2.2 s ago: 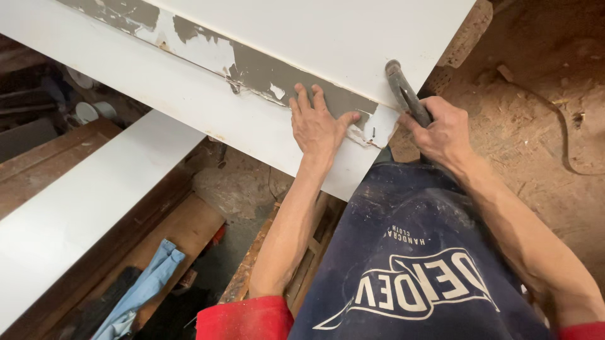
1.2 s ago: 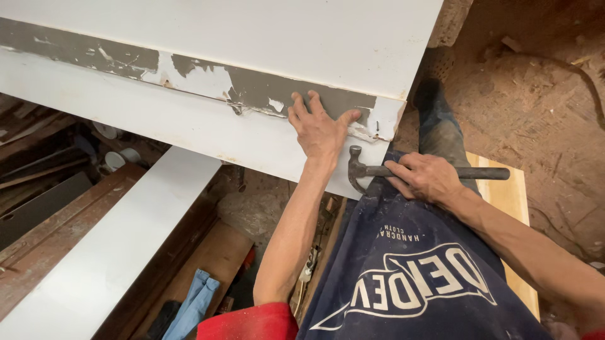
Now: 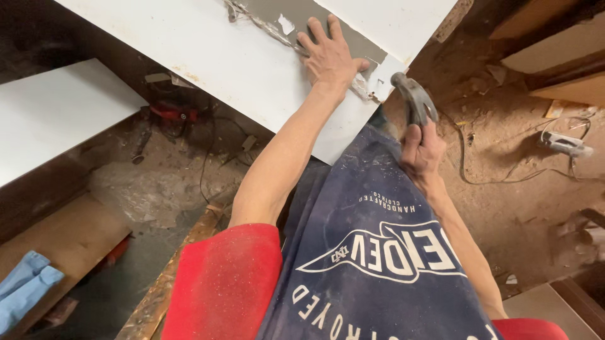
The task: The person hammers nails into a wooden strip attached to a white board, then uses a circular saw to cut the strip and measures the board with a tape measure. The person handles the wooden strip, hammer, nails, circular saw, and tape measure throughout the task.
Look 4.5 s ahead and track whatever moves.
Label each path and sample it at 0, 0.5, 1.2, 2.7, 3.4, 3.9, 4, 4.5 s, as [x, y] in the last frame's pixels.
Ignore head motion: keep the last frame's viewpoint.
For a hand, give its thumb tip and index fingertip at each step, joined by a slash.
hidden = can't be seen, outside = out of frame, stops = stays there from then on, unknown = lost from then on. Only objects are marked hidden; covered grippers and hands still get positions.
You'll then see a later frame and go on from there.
claw hammer with a dark handle: [419, 109] [445, 116] [397, 109] [259, 113] [67, 74] outside outside outside
left hand: [365, 65]/[328, 17] [365, 63]/[329, 13] [362, 75]/[329, 23] [227, 163]/[220, 156] [122, 163]/[121, 161] outside outside outside
right hand: [411, 128]/[412, 114] [424, 125]/[417, 111] [407, 118]/[403, 106] [258, 132]/[266, 115] [68, 88]/[71, 67] outside outside outside

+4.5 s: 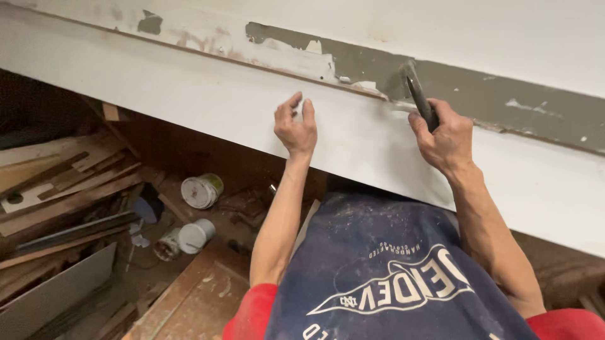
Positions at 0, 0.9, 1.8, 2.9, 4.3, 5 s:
claw hammer with a dark handle: [422, 102] [370, 111] [372, 105] [372, 106] [369, 81] [348, 77]
left hand: [308, 100]/[300, 94] [310, 66]/[292, 40] [337, 79]/[317, 21] [337, 83]/[318, 32] [335, 82]/[316, 28] [336, 82]/[314, 24]
right hand: [413, 116]/[424, 105] [372, 115]/[378, 106] [373, 110]/[379, 99] [373, 112]/[380, 101] [365, 96]/[371, 84] [349, 88]/[352, 85]

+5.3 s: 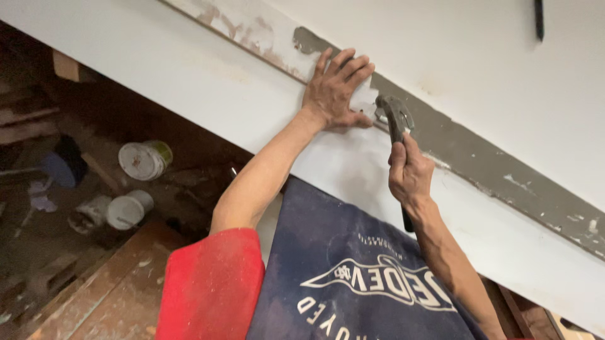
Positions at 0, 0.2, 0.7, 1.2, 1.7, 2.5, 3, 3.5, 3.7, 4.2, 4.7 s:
claw hammer with a dark handle: [397, 134] [422, 142] [400, 135] [441, 129] outside [323, 173] [176, 210] [187, 157] [193, 134] [200, 134] [200, 134]
black pen: [539, 17] [539, 17] [539, 17] [539, 17] [424, 101] [285, 203] [170, 219] hidden hidden hidden hidden
left hand: [373, 130]/[372, 67] [374, 130]/[372, 66] [374, 129]/[374, 64] [377, 127]/[376, 64] [364, 136]/[342, 103] [291, 180]/[303, 175] [181, 202]/[204, 193] [210, 224]/[222, 218] [217, 191]/[226, 189] [211, 177]/[216, 179] [253, 206]/[260, 208]
right hand: [400, 148]/[400, 136] [415, 155]/[412, 137] [401, 149]/[400, 139] [426, 128]/[434, 134] [523, 7]/[534, 17] [322, 189]/[327, 177] [193, 216]/[196, 210] [196, 152]/[192, 138] [208, 133]/[201, 124] [219, 139]/[213, 133] [229, 177]/[224, 171]

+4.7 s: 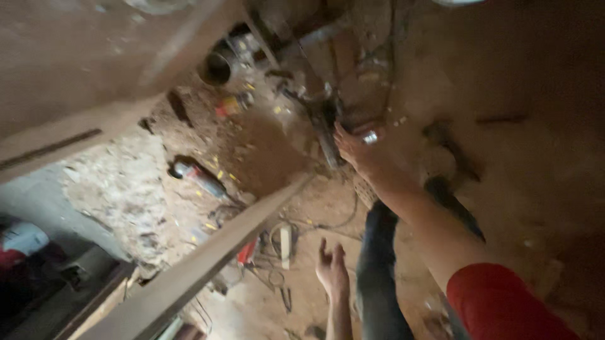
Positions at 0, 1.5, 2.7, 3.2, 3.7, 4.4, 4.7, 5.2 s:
red and grey circular saw: [333, 127] outside outside outside outside outside outside outside
left hand: [339, 248]/[325, 240] outside outside outside outside outside outside outside
right hand: [366, 144]/[375, 129] outside outside outside outside outside outside outside

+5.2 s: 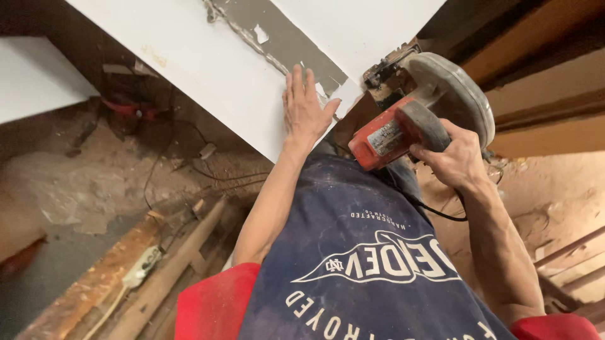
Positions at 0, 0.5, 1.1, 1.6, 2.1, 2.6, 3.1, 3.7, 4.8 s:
red and grey circular saw: [425, 113] [421, 92] [419, 93] [422, 91] [421, 94] [422, 91] [421, 92] [413, 86] [402, 80]
left hand: [336, 104]/[306, 72] [356, 90]/[313, 65] [355, 84]/[309, 64] [354, 83]/[313, 63] [356, 84]/[315, 65] [355, 80]/[316, 63] [356, 79]/[318, 64] [350, 73]/[318, 64] [326, 64]/[321, 63]
right hand: [414, 150]/[420, 129] [425, 136]/[421, 115] [420, 135]/[416, 115] [420, 136]/[416, 117] [420, 136]/[416, 117] [421, 135]/[417, 115] [424, 134]/[415, 113] [416, 127]/[412, 109] [404, 113]/[395, 94]

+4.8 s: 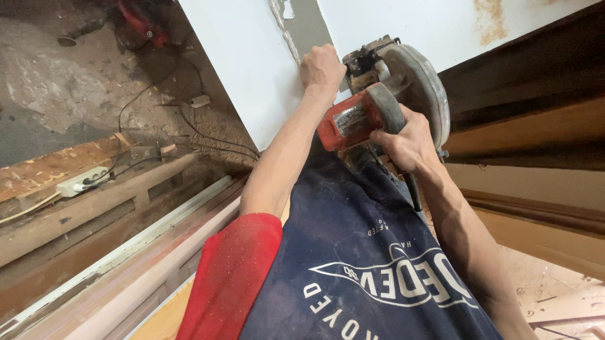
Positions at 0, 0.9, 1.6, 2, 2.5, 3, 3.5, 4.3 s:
red and grey circular saw: [386, 106] [390, 105] [482, 182] [558, 126] outside outside outside outside
left hand: [334, 64]/[330, 61] [339, 62]/[327, 57] [334, 85]/[320, 62] [337, 90]/[321, 61] [334, 90]/[321, 64] [334, 89]/[321, 64] [332, 82]/[323, 66] outside
right hand: [375, 136]/[375, 116] [375, 134]/[372, 106] [462, 205]/[466, 182] [519, 150]/[527, 120] outside outside outside outside

